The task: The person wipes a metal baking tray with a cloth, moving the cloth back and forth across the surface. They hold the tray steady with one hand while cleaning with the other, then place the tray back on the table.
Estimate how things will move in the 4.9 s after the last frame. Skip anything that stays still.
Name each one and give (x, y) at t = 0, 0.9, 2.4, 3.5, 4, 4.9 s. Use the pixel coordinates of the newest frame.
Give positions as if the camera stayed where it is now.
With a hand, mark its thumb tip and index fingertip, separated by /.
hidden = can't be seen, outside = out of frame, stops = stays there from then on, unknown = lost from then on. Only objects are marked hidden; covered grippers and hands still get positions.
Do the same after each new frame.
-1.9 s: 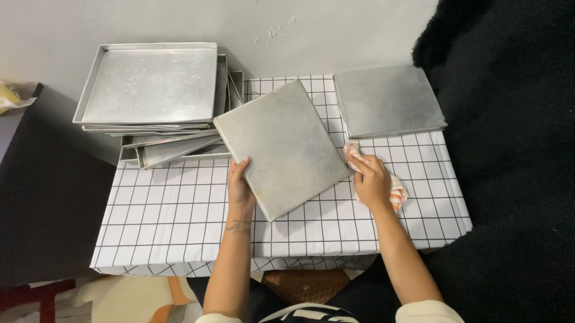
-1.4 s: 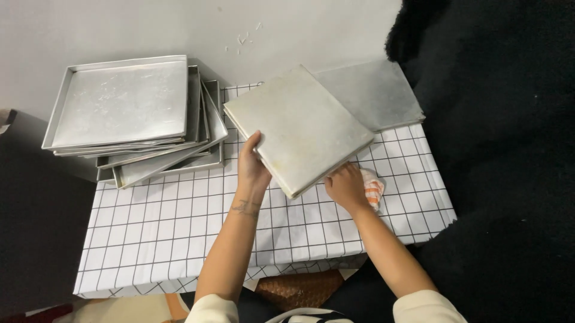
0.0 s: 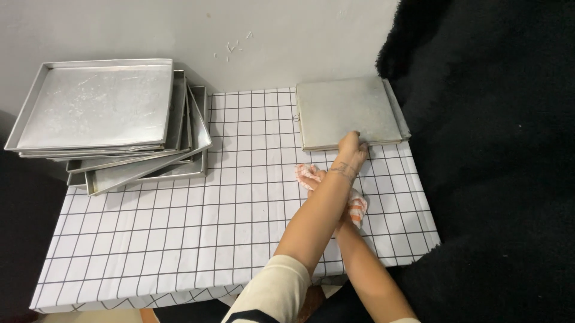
metal baking tray: (95, 105) (95, 105) hidden (98, 104) (263, 164) (268, 168)
white and orange striped cloth: (334, 193) (337, 196) (337, 194) (342, 193) (358, 193) (264, 183)
left hand: (361, 132)/(351, 138) (91, 131)/(58, 142) unknown
right hand: (318, 189)/(319, 183) (315, 189)/(304, 181) (319, 189)/(306, 179) (314, 189)/(310, 174) (361, 194)/(355, 173) (249, 184)/(234, 188)

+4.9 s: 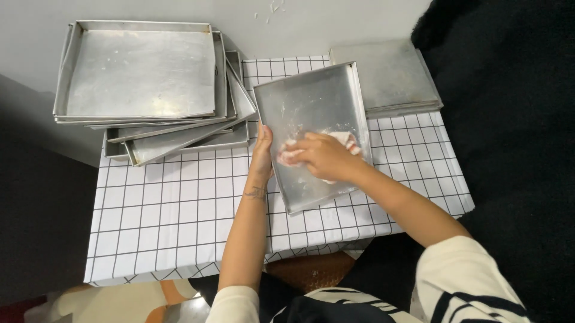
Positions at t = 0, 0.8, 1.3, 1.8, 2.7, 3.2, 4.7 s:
metal baking tray: (313, 135) (309, 128) (309, 127) (308, 125) stops
white and orange striped cloth: (322, 148) (337, 157) (341, 182) (332, 168) (350, 115) (377, 194) (368, 187)
left hand: (265, 128)/(263, 114) (266, 127)/(263, 107) (272, 128)/(259, 107) (283, 140)/(261, 104) stops
right hand: (305, 150)/(289, 154) (331, 151)/(312, 151) (322, 180)/(304, 181) (322, 164)/(302, 161) (352, 115)/(334, 106) (362, 173)/(350, 162) (356, 172)/(343, 169)

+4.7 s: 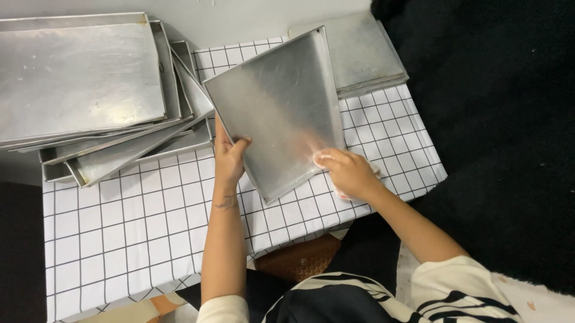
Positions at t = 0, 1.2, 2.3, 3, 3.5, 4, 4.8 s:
metal baking tray: (277, 113) (271, 100) (243, 94) (247, 94) (259, 91) (262, 93) (286, 132)
white and orange striped cloth: (345, 175) (327, 188) (291, 188) (312, 176) (316, 169) (323, 163) (289, 169)
left hand: (250, 141)/(222, 102) (249, 143)/(216, 111) (230, 140)/(191, 112) (234, 138)/(195, 112) (247, 141)/(218, 116) (246, 138)/(216, 113) (236, 124)/(227, 110)
right hand: (331, 161)/(317, 159) (315, 167)/(299, 160) (276, 171)/(256, 171) (286, 173)/(276, 175) (288, 157)/(284, 157) (300, 141)/(297, 141) (269, 174)/(253, 165)

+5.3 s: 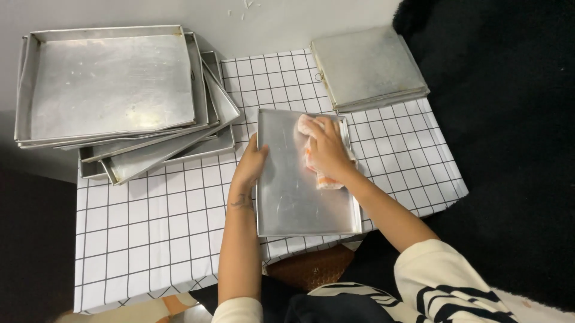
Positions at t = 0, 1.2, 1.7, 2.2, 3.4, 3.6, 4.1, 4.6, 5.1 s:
metal baking tray: (305, 172) (316, 168) stops
white and orange striped cloth: (320, 154) (319, 173) (308, 155) (330, 182) (342, 130) (370, 135) (393, 226) (369, 153) (314, 142)
right hand: (315, 140)/(305, 125) (293, 167)/(279, 165) (285, 149)/(272, 143) (311, 189)/(293, 195) (311, 129)/(307, 125) (338, 134)/(341, 131) (353, 221)/(364, 224) (340, 146)/(341, 126) (284, 137)/(275, 134)

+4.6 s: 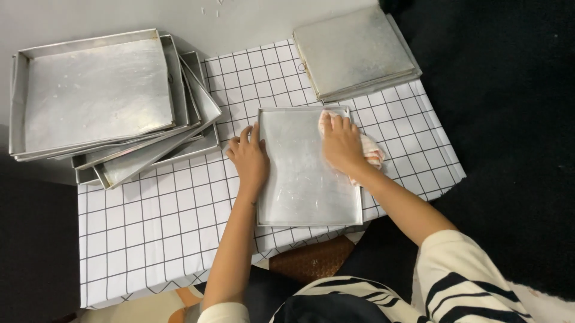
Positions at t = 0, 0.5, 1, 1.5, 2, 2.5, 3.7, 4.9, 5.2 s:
white and orange striped cloth: (356, 145) (300, 138) (309, 129) (310, 196) (323, 139) (354, 129) (318, 145) (304, 192) (318, 195)
left hand: (261, 142)/(257, 127) (254, 145)/(252, 129) (252, 144)/(255, 133) (258, 139)/(251, 132) (258, 145)/(253, 131) (258, 145)/(253, 132) (252, 140)/(251, 131) (248, 137)/(247, 131) (258, 137)/(251, 134)
right hand: (326, 140)/(326, 120) (269, 135)/(260, 132) (277, 125)/(268, 119) (282, 205)/(270, 213) (292, 138)/(278, 132) (321, 127)/(318, 118) (286, 135)/(282, 123) (271, 194)/(268, 202) (290, 206)/(285, 216)

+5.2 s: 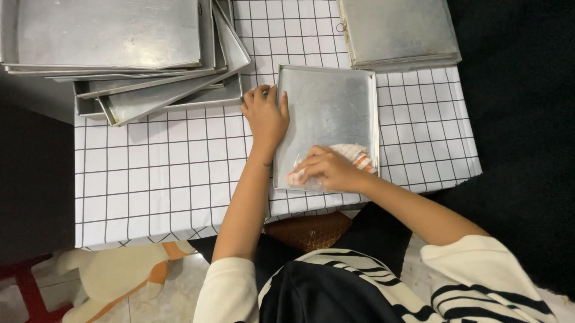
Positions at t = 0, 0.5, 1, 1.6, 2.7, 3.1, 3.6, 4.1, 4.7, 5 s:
white and orange striped cloth: (340, 163) (344, 169) (355, 125) (365, 92) (364, 129) (336, 104) (337, 114) (325, 138) (326, 133) (351, 120)
left hand: (285, 92)/(276, 88) (282, 98)/(276, 87) (278, 96)/(276, 88) (280, 103)/(275, 88) (278, 104)/(275, 87) (274, 97)/(274, 88) (271, 102)/(274, 88) (275, 90)/(273, 87) (276, 90)/(274, 87) (281, 96)/(274, 87)
right hand: (308, 171)/(302, 180) (314, 179)/(307, 189) (319, 115)/(308, 113) (326, 86)/(321, 76) (356, 125)/(364, 104) (310, 101)/(314, 88) (308, 109)/(298, 96) (291, 140)/(288, 138) (291, 135)/(285, 132) (319, 112)/(313, 98)

